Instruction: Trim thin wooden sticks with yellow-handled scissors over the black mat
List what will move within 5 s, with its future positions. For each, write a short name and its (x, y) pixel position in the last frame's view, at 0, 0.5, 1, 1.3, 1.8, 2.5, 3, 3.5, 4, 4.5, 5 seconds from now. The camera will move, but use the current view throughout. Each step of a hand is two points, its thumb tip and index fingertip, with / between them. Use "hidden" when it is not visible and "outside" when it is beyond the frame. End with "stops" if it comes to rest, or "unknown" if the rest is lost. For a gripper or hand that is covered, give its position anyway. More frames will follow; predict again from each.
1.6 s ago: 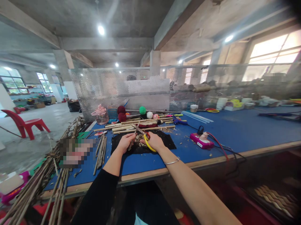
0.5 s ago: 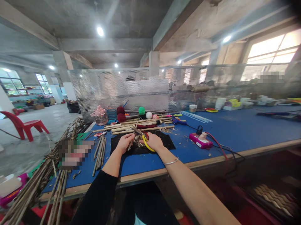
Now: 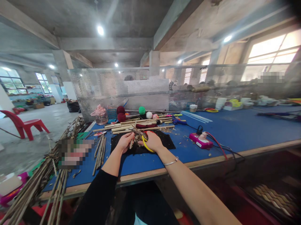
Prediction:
yellow-handled scissors: (142, 136) (143, 136) (143, 136) (142, 137) (142, 136) (144, 133) (143, 135) (143, 136) (146, 132) stops
thin wooden stick: (133, 140) (133, 140) (133, 140) (134, 142) (133, 141) (133, 138) (134, 140) (136, 140) (131, 134) (132, 134) (137, 134)
left hand: (135, 133)/(135, 136) (135, 134)/(136, 136) (136, 134)/(137, 135) (137, 135)/(138, 136) (137, 135)/(138, 135) (135, 133)/(135, 131) (138, 136)/(138, 132) (138, 136)/(138, 132) (133, 131)/(132, 130) (135, 132)/(134, 130) (135, 130)/(135, 137)
right hand: (140, 142)/(146, 136) (140, 141)/(147, 137) (141, 139)/(147, 139) (141, 140)/(148, 138) (141, 139)/(147, 138) (142, 138)/(148, 135) (141, 140)/(148, 134) (140, 139)/(148, 135) (144, 135)/(149, 134) (142, 139)/(144, 138) (143, 138)/(145, 137)

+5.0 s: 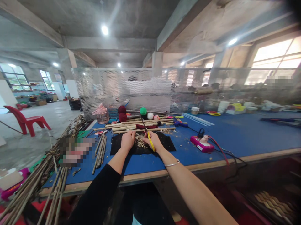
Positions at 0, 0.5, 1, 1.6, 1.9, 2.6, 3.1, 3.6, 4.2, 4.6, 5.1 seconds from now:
yellow-handled scissors: (148, 133) (152, 132) (150, 132) (154, 131) (149, 134) (149, 132) (149, 133) (148, 133) (151, 132) (153, 131) (156, 130)
thin wooden stick: (137, 134) (138, 129) (137, 132) (138, 131) (136, 134) (130, 130) (132, 131) (133, 131) (134, 131) (134, 131) (133, 135)
left hand: (135, 130)/(135, 137) (136, 133)/(138, 136) (131, 133)/(133, 129) (135, 135)/(138, 133) (137, 136)/(139, 134) (137, 132)/(137, 136) (137, 132)/(137, 134) (138, 133)/(138, 133) (133, 129)/(132, 130) (136, 131)/(135, 130) (140, 135)/(141, 133)
right hand: (144, 139)/(146, 137) (144, 135)/(147, 135) (144, 137)/(147, 136) (148, 133)/(150, 134) (144, 138)/(147, 137) (142, 138)/(145, 136) (143, 138)/(145, 136) (144, 138)/(146, 134) (146, 135)/(148, 134) (145, 133)/(149, 134) (146, 133)/(151, 132)

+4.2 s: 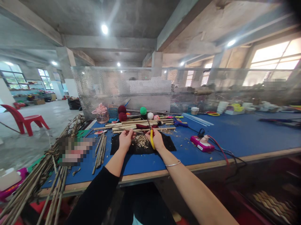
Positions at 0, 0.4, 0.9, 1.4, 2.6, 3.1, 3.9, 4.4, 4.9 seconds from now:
yellow-handled scissors: (151, 132) (153, 131) (157, 130) (159, 129) (158, 130) (158, 130) (155, 132) (148, 133) (145, 137)
thin wooden stick: (135, 131) (135, 131) (134, 135) (134, 134) (135, 135) (136, 134) (135, 132) (129, 131) (129, 132)
left hand: (133, 129)/(133, 130) (136, 131)/(136, 130) (141, 135)/(141, 133) (141, 135)/(141, 133) (141, 135)/(142, 134) (141, 135)/(142, 133) (139, 133)/(139, 131) (127, 129)/(128, 129) (129, 130)/(129, 130)
right hand: (146, 135)/(149, 134) (145, 133)/(149, 134) (146, 133)/(151, 132) (148, 132)/(152, 132) (148, 133)/(152, 132) (148, 135)/(151, 133) (149, 134)/(151, 134) (146, 137)/(151, 136) (143, 142)/(151, 138)

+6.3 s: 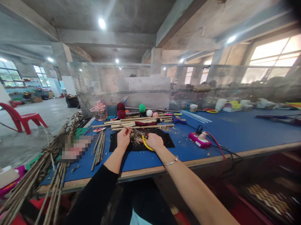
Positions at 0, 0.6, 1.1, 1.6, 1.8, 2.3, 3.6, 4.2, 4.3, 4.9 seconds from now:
thin wooden stick: (129, 131) (128, 130) (127, 130) (126, 130) (128, 130) (128, 130) (128, 131) (127, 131) (127, 131) (120, 127)
left hand: (131, 130)/(132, 129) (128, 128)/(129, 128) (127, 128)/(128, 128) (126, 127)/(127, 129) (130, 129)/(131, 129) (129, 128)/(130, 129) (129, 127)/(129, 127) (128, 127)/(129, 128) (128, 128)/(129, 128) (122, 131)/(121, 134)

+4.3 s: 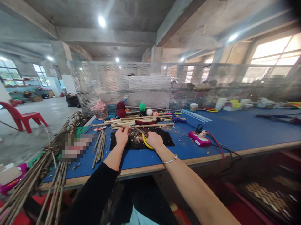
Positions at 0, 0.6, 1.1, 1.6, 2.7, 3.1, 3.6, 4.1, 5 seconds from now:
thin wooden stick: (127, 129) (120, 126) (126, 130) (123, 124) (126, 124) (123, 124) stops
left hand: (129, 126)/(129, 127) (122, 130)/(122, 132) (129, 133)/(126, 134) (130, 126)/(129, 128) (134, 129)/(132, 127) (133, 128)/(129, 128) (133, 128)/(128, 130) stops
right hand: (140, 138)/(148, 137) (142, 135)/(149, 135) (143, 132)/(150, 132) (141, 136)/(148, 134) (139, 139)/(145, 138) (141, 136)/(147, 136) (140, 137)/(147, 136) (141, 136)/(148, 137) (140, 138)/(146, 138)

